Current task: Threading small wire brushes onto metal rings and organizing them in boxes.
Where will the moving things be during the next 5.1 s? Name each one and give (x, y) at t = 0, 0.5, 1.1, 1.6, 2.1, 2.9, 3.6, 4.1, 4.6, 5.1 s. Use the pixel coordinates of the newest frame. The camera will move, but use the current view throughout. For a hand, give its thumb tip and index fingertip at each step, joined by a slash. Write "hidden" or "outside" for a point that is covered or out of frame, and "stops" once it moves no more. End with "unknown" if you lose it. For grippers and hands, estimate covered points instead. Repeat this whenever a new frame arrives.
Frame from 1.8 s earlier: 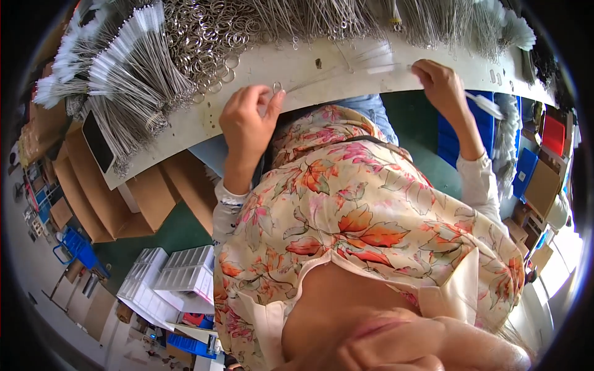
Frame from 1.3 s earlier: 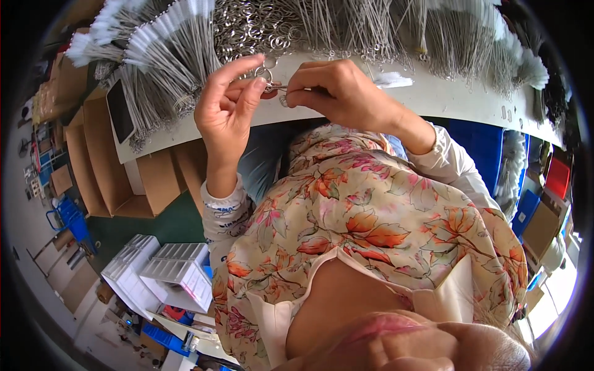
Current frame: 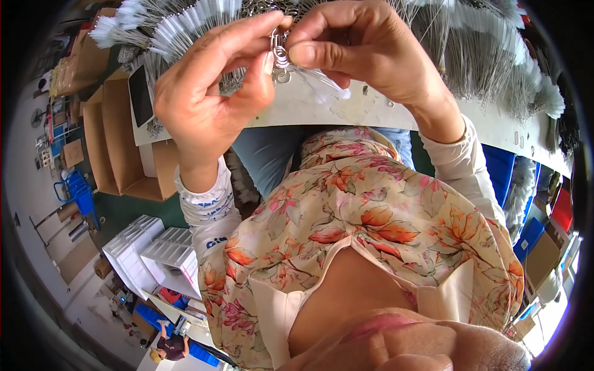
bunch of white-tipped wire brushes: (311, 77) (287, 77) (228, 119) (192, 198) (241, 196) hidden hidden hidden hidden hidden
metal ring: (278, 44) (260, 46) (200, 95) (177, 160) hidden hidden hidden hidden hidden hidden
left hand: (267, 48)/(266, 17) (240, 39)/(256, 39) (179, 98)/(189, 81) (172, 166)/(179, 161) (261, 177)/(261, 175) (156, 2)/outside outside outside unknown
right hand: (299, 46)/(290, 52) (289, 51)/(280, 57) (230, 100)/(223, 98) (226, 137)/(218, 130) (263, 122)/(260, 119) outside outside unknown

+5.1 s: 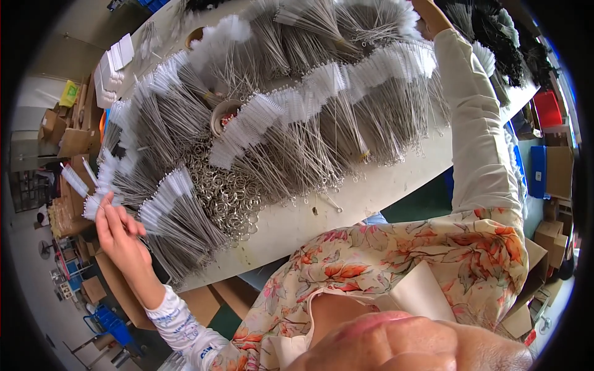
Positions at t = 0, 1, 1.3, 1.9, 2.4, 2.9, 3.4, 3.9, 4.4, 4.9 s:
bunch of white-tipped wire brushes: (93, 195) (189, 259) (204, 243) (199, 215) (285, 228) (402, 167) (379, 201) (292, 220) (295, 243) (293, 249)
metal ring: hidden hidden hidden hidden hidden hidden hidden (243, 247) (255, 259) (252, 274)
left hand: (106, 206)/(109, 191) (178, 266)/(191, 257) (209, 256)/(231, 250) (199, 221)/(200, 207) (276, 215)/(271, 209) (313, 235)/(306, 221) (303, 237)/(300, 233) (240, 247)/(247, 243) (253, 247)/(250, 244) (252, 270)/(247, 260)
right hand: outside (250, 4)/outside outside (203, 30)/(200, 45) (273, 178)/(260, 191) (361, 194)/(364, 191) (339, 225)/(343, 222) (286, 232)/(286, 230) (270, 268)/(268, 265) (272, 276)/(267, 274)

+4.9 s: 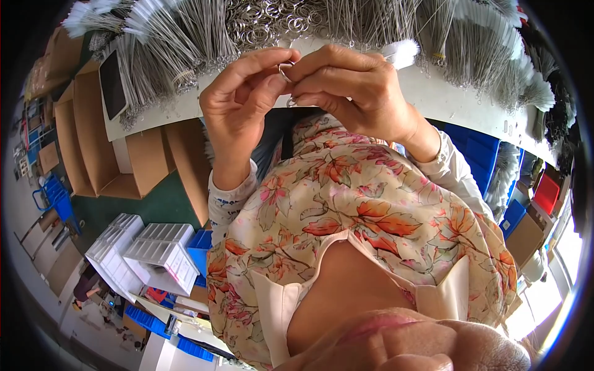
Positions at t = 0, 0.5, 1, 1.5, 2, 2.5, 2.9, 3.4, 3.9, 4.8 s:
bunch of white-tipped wire brushes: (353, 74) (301, 49) (297, 59) (349, 74) (343, 77) (343, 77) (343, 77) (343, 77) (343, 77) hidden
metal ring: (287, 71) (290, 48) (291, 48) (285, 60) (276, 87) (276, 87) (276, 87) (276, 87) hidden hidden
small bunch of wire brushes: hidden hidden hidden hidden hidden (129, 41) (87, 58) (127, 25) (170, 18) (335, 68)
left hand: (275, 78)/(281, 55) (283, 62)/(275, 33) (279, 56)/(280, 28) (265, 45)/(269, 31) (175, 16)/(170, 22) (141, 43)/(135, 50) (97, 51)/(99, 44) (129, 32)/(148, 25) (167, 40)/(183, 33) (340, 34)/(329, 22)
right hand: (303, 99)/(301, 89) (307, 38)/(299, 48) (306, 52)/(308, 65) (302, 66)/(303, 63) outside outside (482, 23)/(482, 27) (541, 68)/(537, 62) (513, 115)/(511, 99) outside

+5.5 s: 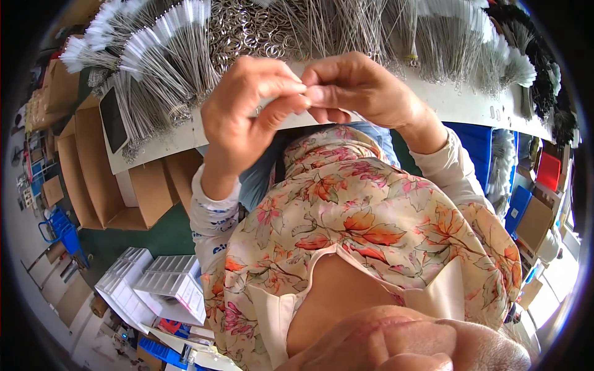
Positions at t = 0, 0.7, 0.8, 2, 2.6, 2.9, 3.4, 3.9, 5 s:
bunch of white-tipped wire brushes: hidden (333, 94) (330, 94) (289, 70) (270, 77) (213, 101) (182, 215) (227, 214) hidden
metal ring: hidden (248, 95) (250, 97) (264, 44) (231, 49) (173, 103) (149, 202) hidden hidden
small bunch of wire brushes: (311, 96) (324, 99) (321, 100) (291, 64) (271, 77) (206, 112) (177, 226) (226, 216) hidden
left hand: (310, 104)/(300, 85) (249, 103)/(248, 101) (246, 103)/(246, 98) (254, 42)/(254, 28) (218, 46)/(234, 49) (150, 82)/(174, 70) (145, 189)/(151, 184) (243, 191)/(238, 193) outside
right hand: (311, 98)/(307, 110) (289, 113)/(286, 110) (285, 112)/(283, 108) (283, 47)/(274, 50) (268, 56)/(258, 53) (213, 103)/(203, 98) (209, 150)/(201, 147) (236, 139)/(230, 134) outside

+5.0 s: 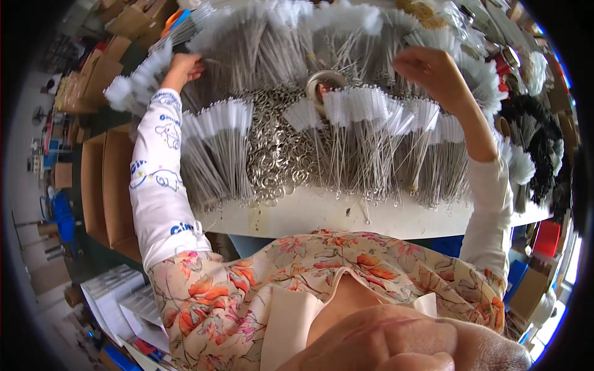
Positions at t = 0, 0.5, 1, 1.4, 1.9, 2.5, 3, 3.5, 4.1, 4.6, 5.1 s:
bunch of white-tipped wire brushes: hidden (160, 29) (202, 62) (195, 21) (165, 84) (276, 121) (346, 237) (417, 231) (431, 229) (343, 234) (339, 260)
metal ring: hidden hidden hidden hidden hidden hidden hidden hidden (286, 191) (294, 219) (307, 248)
left hand: (199, 54)/(200, 57) (169, 25)/(172, 28) (224, 45)/(221, 49) (198, 20)/(199, 21) (158, 85)/(169, 78) (285, 142)/(297, 133) (355, 220)/(359, 220) (350, 245)/(354, 236) (293, 198)/(290, 194) (282, 219)/(292, 219) (301, 242)/(304, 240)
right hand: (398, 65)/(396, 65) (334, 21)/(343, 26) outside (396, 33)/(402, 35) (488, 64)/(491, 71) (484, 48)/(458, 42) (377, 186)/(358, 188) (380, 232)/(380, 229) (389, 220)/(389, 219) (341, 234)/(337, 229) (313, 270)/(312, 267)

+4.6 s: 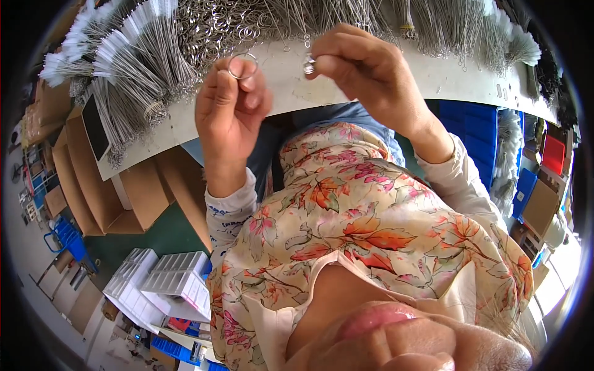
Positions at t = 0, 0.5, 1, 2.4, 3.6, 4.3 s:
bunch of white-tipped wire brushes: (325, 65) (330, 107) (331, 100) (269, 79) stops
metal ring: (242, 66) (275, 107) (270, 109) (259, 78) (252, 78) (252, 78)
left hand: (222, 70)/(240, 69) (261, 98)/(266, 93) (264, 115)/(265, 95) (258, 93)/(250, 70) (247, 82)/(246, 61) (250, 82)/(246, 60)
right hand: (320, 64)/(313, 62) (291, 136)/(287, 132) (297, 132)/(291, 129) (269, 76)/(263, 83) (267, 80)/(264, 80) (275, 83)/(272, 83)

